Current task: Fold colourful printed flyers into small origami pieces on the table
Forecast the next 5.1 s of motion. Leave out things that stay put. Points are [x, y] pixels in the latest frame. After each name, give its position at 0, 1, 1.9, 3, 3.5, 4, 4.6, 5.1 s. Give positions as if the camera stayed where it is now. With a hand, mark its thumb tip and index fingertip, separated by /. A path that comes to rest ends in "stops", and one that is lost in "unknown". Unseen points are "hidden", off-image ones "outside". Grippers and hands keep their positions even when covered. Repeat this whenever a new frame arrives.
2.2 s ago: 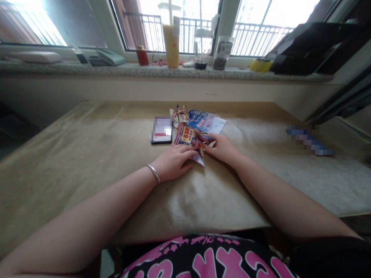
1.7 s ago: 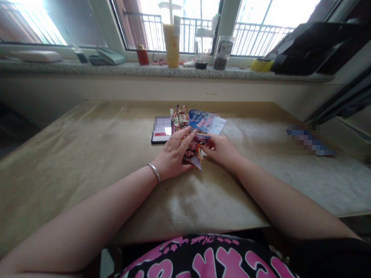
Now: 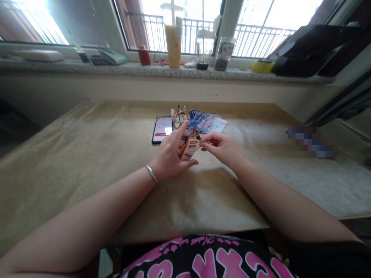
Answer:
left hand: [196, 160]/[187, 122] [191, 149]/[187, 124] [195, 151]/[195, 140] [190, 147]/[189, 148] [189, 146]/[187, 148] [191, 149]/[188, 150] [192, 150]/[189, 152] [191, 151]/[189, 154]
right hand: [198, 145]/[201, 144] [200, 144]/[203, 143] [203, 143]/[202, 145] [201, 146]/[201, 148] [204, 146]/[203, 147] [199, 148]/[199, 149] [198, 150]/[196, 150] [197, 152]/[195, 153]

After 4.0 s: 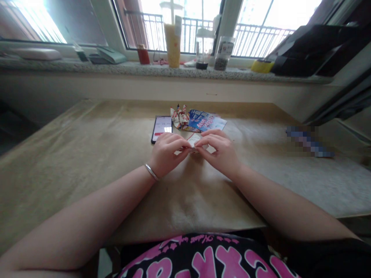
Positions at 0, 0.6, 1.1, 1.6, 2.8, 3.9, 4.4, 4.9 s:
red and white folded flyer: [194, 143] [193, 144] [192, 145] [192, 148] [193, 146] [195, 143] [195, 141] [197, 135]
left hand: [191, 148]/[188, 149] [192, 150]/[189, 152] [190, 150]/[188, 154] [191, 150]/[187, 155] [189, 149]/[184, 153] [186, 146]/[182, 148] [177, 141]/[179, 142] [183, 147]/[183, 138]
right hand: [198, 147]/[198, 148] [197, 150]/[195, 150] [196, 151]/[194, 152] [195, 152]/[194, 153] [203, 146]/[201, 147] [202, 144]/[202, 147] [206, 144]/[206, 147] [207, 141]/[207, 144]

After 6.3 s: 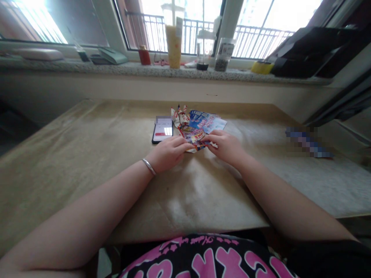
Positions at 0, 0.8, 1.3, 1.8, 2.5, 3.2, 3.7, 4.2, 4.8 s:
left hand: [183, 150]/[193, 150] [185, 158]/[191, 155] [188, 167]/[199, 160] [189, 168]/[199, 160] [190, 169]/[202, 165] [192, 167]/[201, 160] stops
right hand: [208, 145]/[202, 142] [210, 153]/[202, 153] [209, 149]/[203, 149] [205, 144]/[202, 143] [205, 140]/[204, 141] [205, 142]/[203, 141] [204, 143]/[204, 142] [202, 146]/[204, 139] [202, 148]/[200, 145]

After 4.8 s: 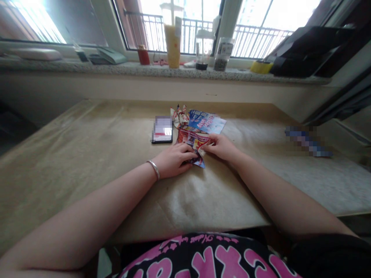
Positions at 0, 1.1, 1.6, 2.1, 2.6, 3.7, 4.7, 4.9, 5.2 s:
left hand: [191, 164]/[198, 159] [191, 159]/[192, 127] [189, 153]/[187, 122] [190, 149]/[186, 123] [191, 148]/[191, 141] [195, 148]/[192, 148] [189, 145]/[190, 146] [190, 146]/[192, 146] [189, 145]/[189, 147]

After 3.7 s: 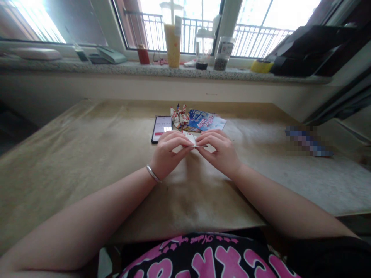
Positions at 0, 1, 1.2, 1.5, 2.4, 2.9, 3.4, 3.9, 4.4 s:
red and white folded flyer: [192, 142] [194, 146] [194, 146] stops

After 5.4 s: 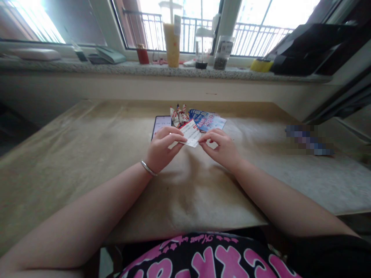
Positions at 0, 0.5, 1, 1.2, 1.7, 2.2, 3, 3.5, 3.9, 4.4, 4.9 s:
red and white folded flyer: [191, 134] [192, 140] [195, 141] [193, 143] [193, 148] [194, 151] [192, 148] [191, 146] stops
left hand: [184, 142]/[185, 143] [183, 147]/[186, 151] [183, 155]/[193, 154] [183, 155]/[199, 143] [188, 162]/[193, 154] [192, 170]/[198, 161] [190, 174]/[199, 167] [191, 171]/[199, 163] stops
right hand: [202, 143]/[200, 144] [204, 143]/[199, 138] [205, 142]/[199, 137] [205, 141]/[201, 142] [208, 149]/[204, 151] [204, 151]/[202, 152] [200, 148]/[199, 148] [201, 145]/[202, 144] [201, 144]/[201, 144] [205, 139]/[204, 131] [200, 143]/[201, 133]

